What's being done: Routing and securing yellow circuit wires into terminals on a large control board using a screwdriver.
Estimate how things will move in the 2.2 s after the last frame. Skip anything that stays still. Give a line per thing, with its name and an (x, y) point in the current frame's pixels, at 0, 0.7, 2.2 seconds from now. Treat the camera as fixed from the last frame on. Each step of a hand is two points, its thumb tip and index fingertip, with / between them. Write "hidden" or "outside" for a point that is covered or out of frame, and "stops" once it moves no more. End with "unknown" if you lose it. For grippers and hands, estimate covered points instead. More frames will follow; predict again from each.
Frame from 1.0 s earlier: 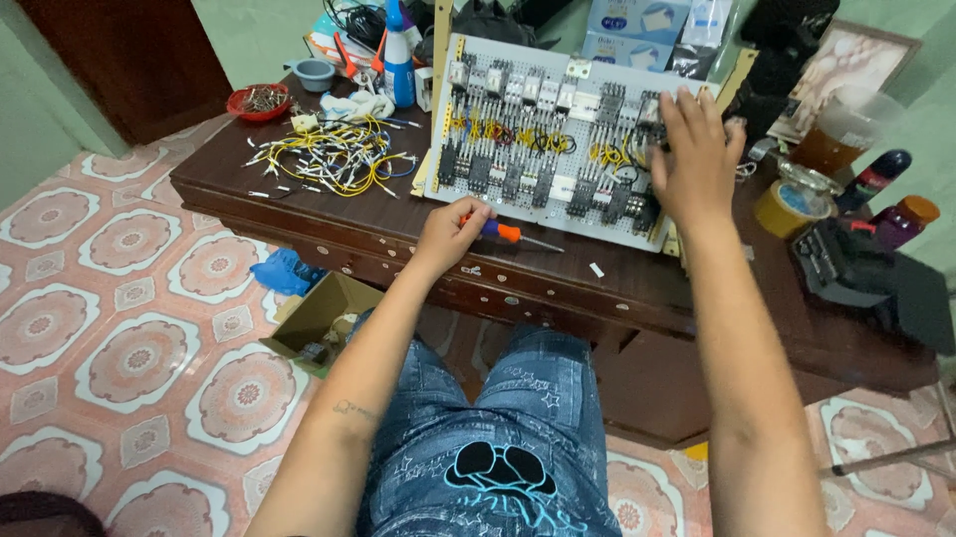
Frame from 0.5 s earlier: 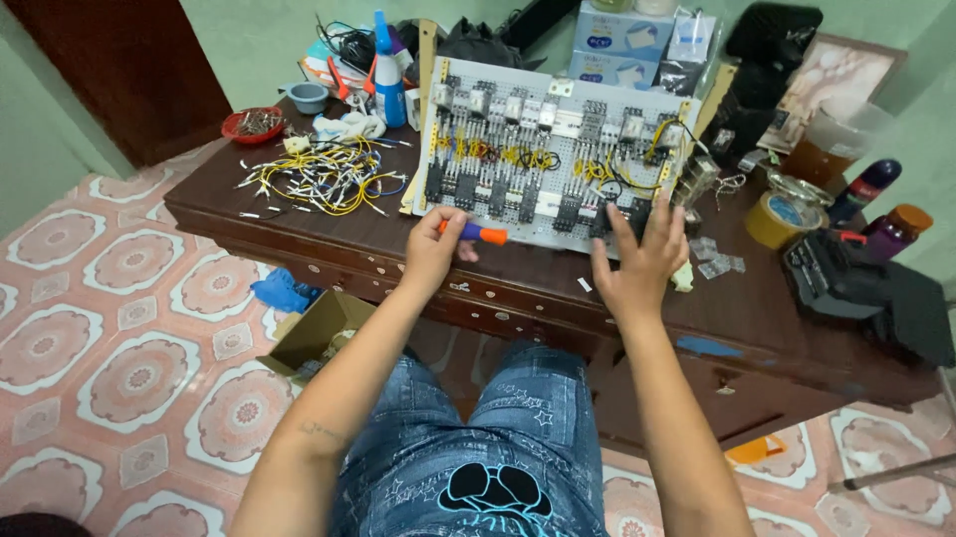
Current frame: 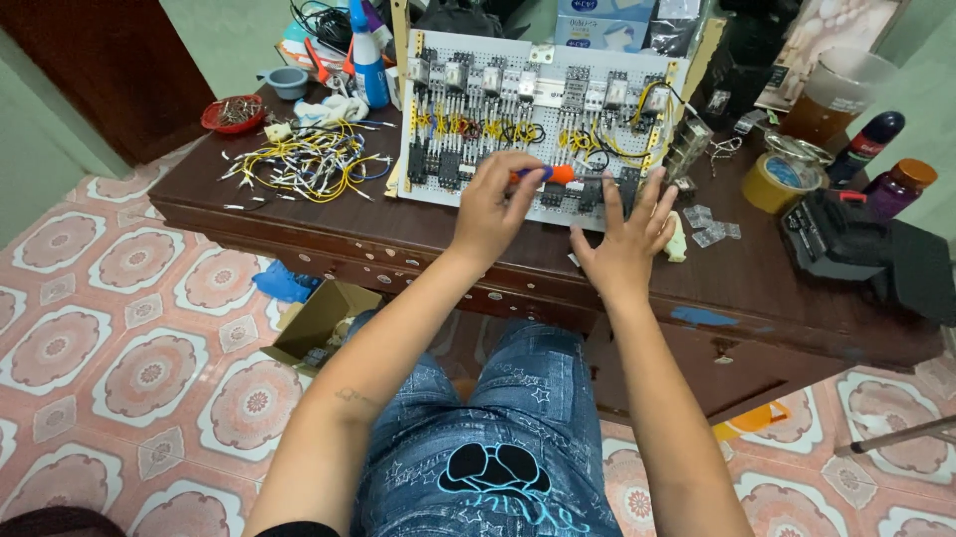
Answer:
blue and orange screwdriver: (559, 175) (581, 174) (575, 171)
left hand: (540, 175)/(540, 167) (562, 189)/(576, 190) (571, 182)/(576, 171)
right hand: (575, 229)/(606, 175) (580, 227)/(612, 179) (635, 163)/(638, 163)

